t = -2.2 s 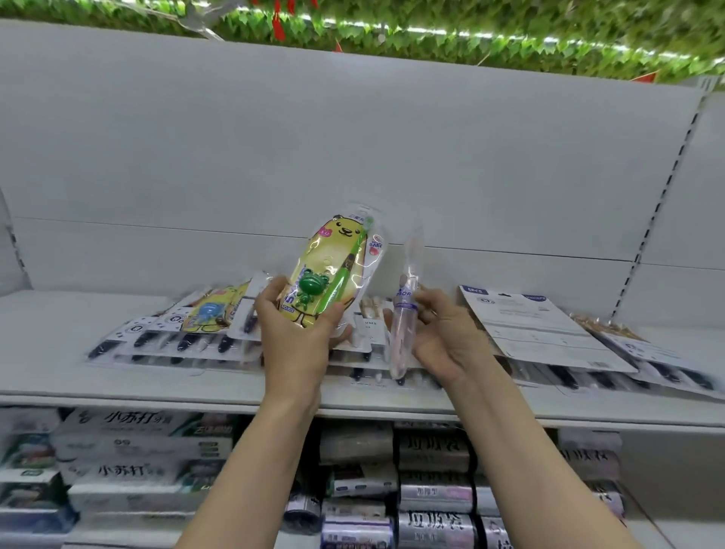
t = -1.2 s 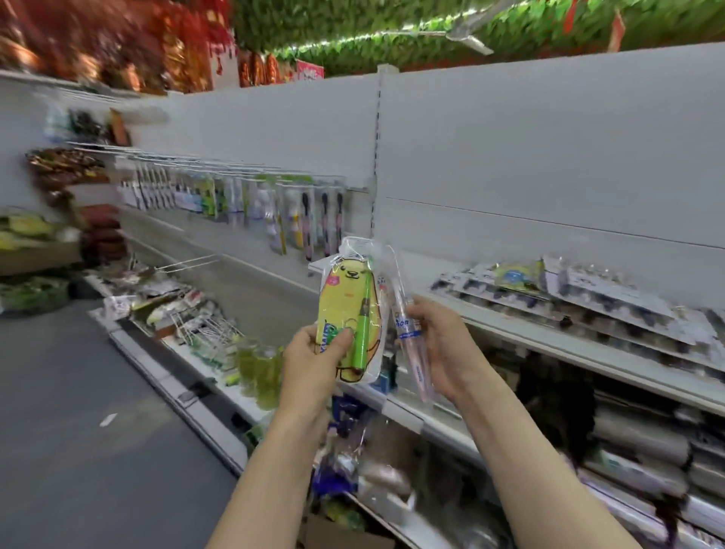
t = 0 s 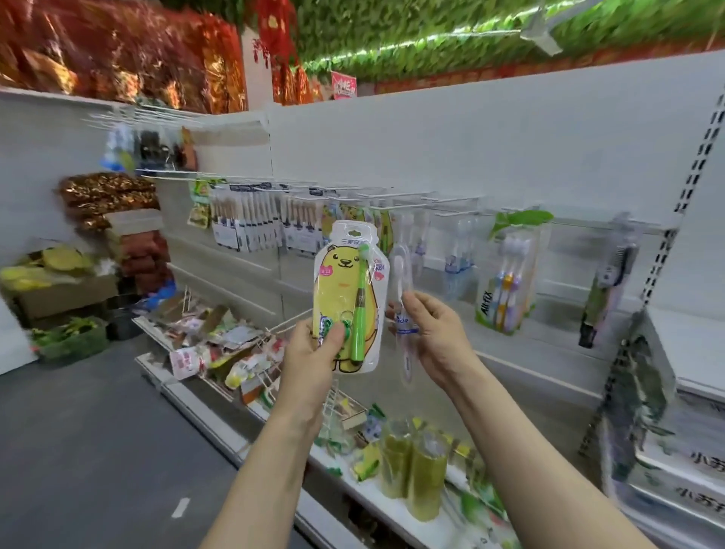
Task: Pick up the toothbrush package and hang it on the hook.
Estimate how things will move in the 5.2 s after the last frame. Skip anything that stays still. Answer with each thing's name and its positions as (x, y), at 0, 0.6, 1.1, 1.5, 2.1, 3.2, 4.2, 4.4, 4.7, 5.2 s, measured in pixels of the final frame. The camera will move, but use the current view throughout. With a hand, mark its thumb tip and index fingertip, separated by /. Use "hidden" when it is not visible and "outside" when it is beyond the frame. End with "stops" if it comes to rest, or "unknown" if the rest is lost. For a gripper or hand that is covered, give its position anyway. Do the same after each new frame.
yellow cartoon package with green toothbrush: (350, 300) (349, 268) (341, 255) (339, 253) (339, 249) (315, 238) (338, 233) stops
pink toothbrush in slim clear package: (404, 317) (394, 282) (380, 267) (372, 264) (391, 257) (401, 232) stops
left hand: (341, 325)/(340, 317) (341, 292)/(342, 286) (336, 276)/(335, 271) (336, 273)/(335, 268) (332, 267)/(333, 263) (311, 258)/(314, 252) (335, 253)/(334, 246) (335, 253)/(335, 246) (337, 271)/(338, 275) (385, 312)/(398, 285)
right hand: (403, 296)/(393, 298) (387, 265)/(391, 264) (371, 247)/(377, 248) (370, 249)/(374, 245) (386, 245)/(389, 243) (321, 220)/(327, 220) (344, 213)/(353, 217) (345, 214)/(354, 219) (352, 244)/(369, 249) (429, 316)/(457, 298)

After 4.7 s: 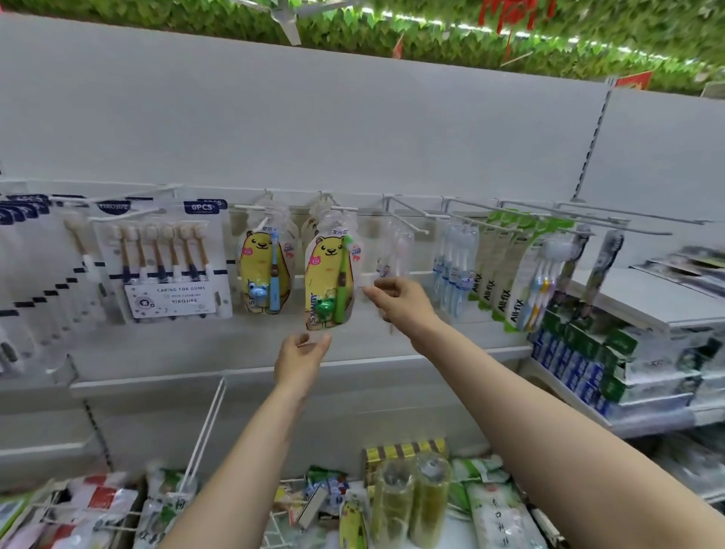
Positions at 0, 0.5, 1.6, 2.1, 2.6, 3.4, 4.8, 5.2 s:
left hand: (330, 334)/(312, 337) (574, 378)/(547, 333) outside outside outside outside outside outside
right hand: (363, 287)/(372, 287) (635, 360)/(622, 325) outside outside outside outside outside outside

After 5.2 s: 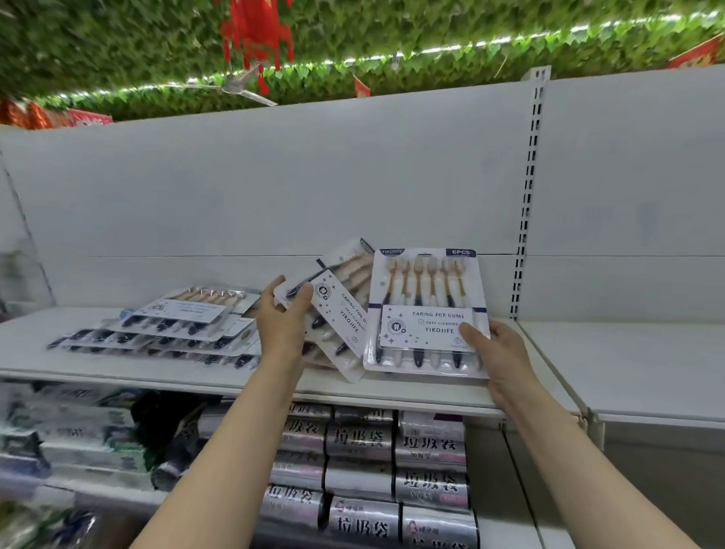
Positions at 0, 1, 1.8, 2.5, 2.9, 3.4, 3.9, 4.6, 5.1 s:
white six-piece toothbrush package: (334, 308) (296, 343) outside outside outside outside outside outside outside
white six-piece toothbrush package: (427, 311) (434, 302) (39, 395) outside outside outside outside outside outside
left hand: (312, 287)/(289, 277) (271, 421)/(261, 399) outside outside outside outside outside outside outside
right hand: (457, 327)/(461, 323) (465, 330)/(478, 317) (30, 463)/(48, 444) outside outside outside outside outside outside

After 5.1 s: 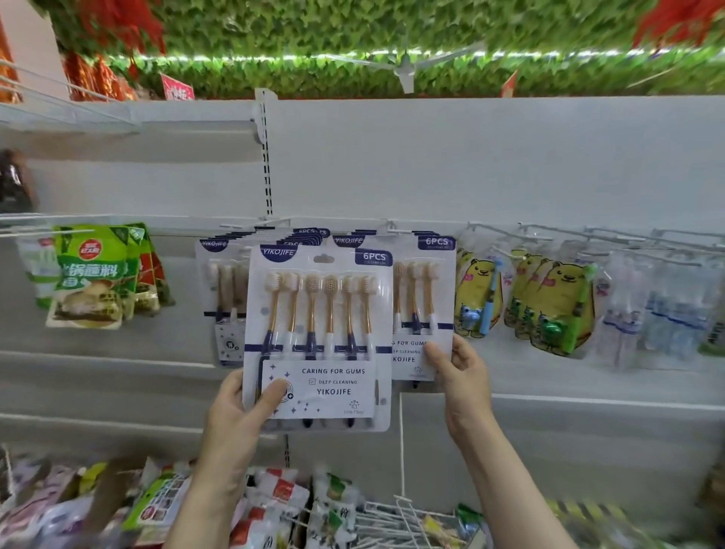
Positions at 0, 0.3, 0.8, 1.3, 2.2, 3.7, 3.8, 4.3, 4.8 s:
white six-piece toothbrush package: (319, 337) (328, 335) (354, 340) (394, 320) (398, 292) (394, 291) (394, 291) (394, 291) hidden
white six-piece toothbrush package: (399, 311) (402, 303) (403, 296) (406, 232) hidden hidden hidden hidden hidden
left hand: (289, 383)/(277, 367) (301, 382)/(286, 365) (325, 385)/(312, 369) (361, 362)/(347, 350) (369, 329)/(347, 322) (406, 378)/(389, 330) (431, 388)/(418, 337) outside/(712, 468) outside
right hand: (427, 346)/(432, 331) (423, 336)/(429, 326) (431, 320)/(444, 311) (442, 280)/(448, 267) (427, 264)/(439, 260) (478, 354)/(487, 332) (506, 373)/(514, 345) outside outside

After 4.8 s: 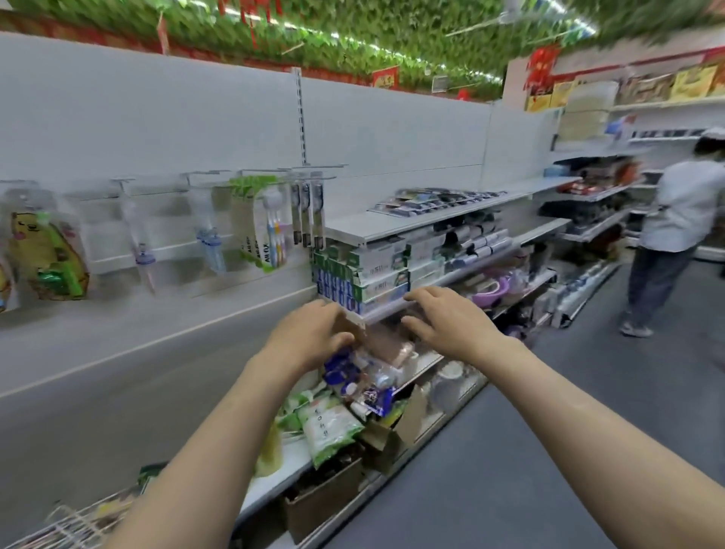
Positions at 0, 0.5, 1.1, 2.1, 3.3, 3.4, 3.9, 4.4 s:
white six-piece toothbrush package: hidden hidden hidden (498, 183) (487, 193) (487, 193) (493, 184) (498, 162)
left hand: (354, 335)/(345, 316) (463, 279)/(452, 266) (516, 217)/(506, 212) (486, 185)/(473, 184) (480, 188)/(464, 192) (480, 189)/(463, 192) (480, 188)/(462, 192) (481, 188)/(462, 181)
right hand: (404, 316)/(405, 292) (495, 267)/(493, 257) (540, 218)/(538, 212) (499, 183)/(496, 181) (489, 190)/(492, 188) (490, 189)/(491, 187) (498, 180)/(500, 178) (507, 168)/(508, 166)

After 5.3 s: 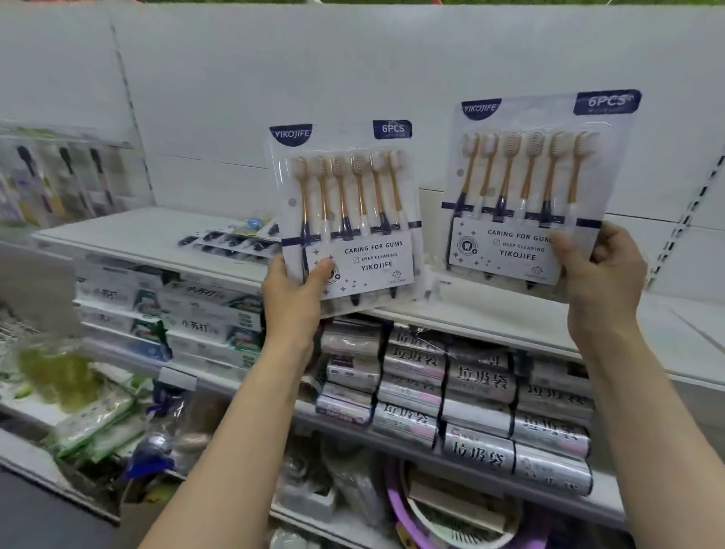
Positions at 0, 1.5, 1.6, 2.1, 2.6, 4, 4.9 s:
white six-piece toothbrush package: (346, 215) outside outside outside outside outside outside
white six-piece toothbrush package: (532, 197) outside outside outside outside outside outside
left hand: (328, 262)/(316, 253) outside outside outside outside outside outside
right hand: (555, 230)/(579, 220) outside outside outside outside outside outside

